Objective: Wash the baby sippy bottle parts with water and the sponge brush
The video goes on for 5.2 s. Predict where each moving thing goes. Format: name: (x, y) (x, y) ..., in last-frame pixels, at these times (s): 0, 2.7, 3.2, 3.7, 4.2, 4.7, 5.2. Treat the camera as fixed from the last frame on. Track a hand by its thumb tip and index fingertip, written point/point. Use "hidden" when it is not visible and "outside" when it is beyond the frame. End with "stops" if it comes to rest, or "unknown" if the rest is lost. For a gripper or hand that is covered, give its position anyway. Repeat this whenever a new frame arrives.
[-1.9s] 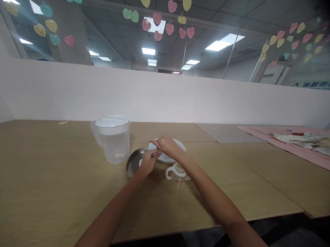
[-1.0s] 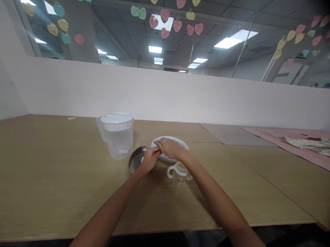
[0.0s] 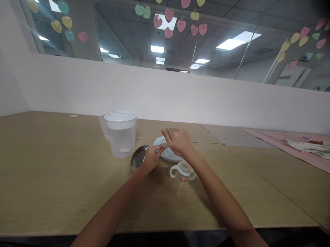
clear sippy bottle with white handles: (184, 173) (184, 173) (184, 173) (184, 173) (184, 173) (185, 171) (173, 165)
thin straw with clear disc: (164, 144) hidden hidden (169, 151) (165, 146) (178, 146) (174, 148)

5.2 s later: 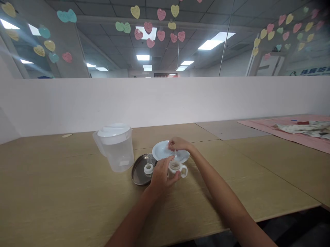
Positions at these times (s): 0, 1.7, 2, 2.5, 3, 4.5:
thin straw with clear disc: (174, 153) (173, 165) stops
bottle nipple with white collar: (148, 168) (146, 161) (147, 149) (157, 149) (158, 148) (153, 149)
left hand: (177, 171)/(174, 158) (145, 162)/(145, 154) (148, 154)/(146, 150) (153, 153)/(148, 149) (157, 155)/(154, 149) (153, 154)/(151, 150)
right hand: (170, 150)/(169, 151) (173, 153)/(170, 147) (166, 150)/(164, 144) (157, 158)/(149, 146) (159, 156)/(152, 148) (152, 155)/(148, 149)

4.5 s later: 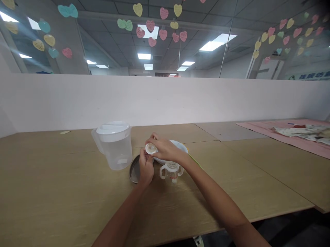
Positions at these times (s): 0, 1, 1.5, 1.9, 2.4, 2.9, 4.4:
bottle nipple with white collar: (152, 148) (157, 149) (160, 151) (162, 152) (163, 153) (164, 153) (157, 151)
left hand: (152, 153)/(150, 149) (156, 154)/(156, 151) (157, 156)/(159, 157) (157, 156)/(159, 160) (157, 157)/(158, 162) (157, 157)/(159, 161) (155, 156)/(154, 156)
right hand: (150, 154)/(147, 148) (157, 156)/(151, 148) (164, 157)/(158, 155) (167, 157)/(158, 156) (169, 158)/(157, 153) (171, 159)/(157, 153) (159, 158)/(151, 154)

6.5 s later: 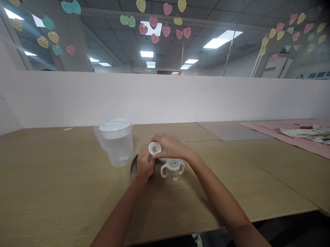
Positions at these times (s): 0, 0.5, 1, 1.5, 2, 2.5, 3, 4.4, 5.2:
bottle nipple with white collar: (155, 148) (154, 148) (153, 147) (159, 148) (156, 148) (156, 149) (157, 150) (175, 130) (176, 153)
left hand: (155, 155)/(155, 150) (153, 154)/(155, 151) (153, 153)/(155, 152) (157, 153)/(156, 148) (155, 152)/(155, 152) (157, 153)/(156, 154) (157, 154)/(156, 156) (174, 161)/(175, 157) (175, 163)/(172, 159)
right hand: (153, 158)/(152, 147) (150, 158)/(152, 146) (150, 157)/(151, 146) (158, 155)/(155, 147) (156, 155)/(153, 149) (155, 157)/(154, 151) (157, 158)/(158, 154) (175, 137)/(169, 127) (181, 159)/(178, 149)

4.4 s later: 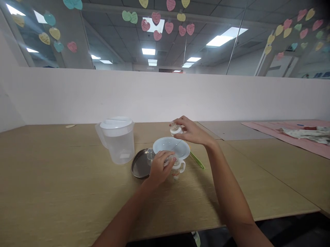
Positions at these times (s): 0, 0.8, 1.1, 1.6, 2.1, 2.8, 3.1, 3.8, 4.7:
bottle nipple with white collar: (176, 129) (177, 152) (177, 154) (174, 156) (174, 160) stops
left hand: (174, 159)/(176, 155) (175, 162)/(172, 157) (176, 162)/(169, 155) (178, 166)/(170, 154) (179, 168)/(170, 151) (179, 169)/(172, 152) (180, 169)/(174, 154) (183, 174)/(176, 157) (183, 173)/(176, 156)
right hand: (177, 136)/(171, 126) (182, 158)/(179, 148) (179, 161)/(179, 150) (175, 165)/(175, 151) (175, 158)/(174, 157) (176, 154)/(166, 150) (171, 153)/(168, 151) (172, 157)/(165, 149) (171, 156)/(168, 150)

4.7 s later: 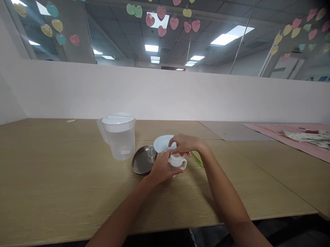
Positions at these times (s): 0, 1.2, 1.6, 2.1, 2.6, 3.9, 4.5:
clear dome bottle cap: (151, 152) (149, 151) (163, 143) (175, 138) (176, 151) stops
left hand: (184, 171)/(177, 154) (151, 151)/(149, 146) (161, 150)/(160, 144) (175, 162)/(169, 146) (179, 165)/(173, 150) (184, 166)/(177, 158) (183, 167)/(177, 158)
right hand: (173, 154)/(169, 148) (177, 134)/(167, 129) (165, 149)/(157, 136) (177, 144)/(168, 135) (178, 159)/(172, 148) (172, 159)/(174, 150) (174, 162)/(174, 151)

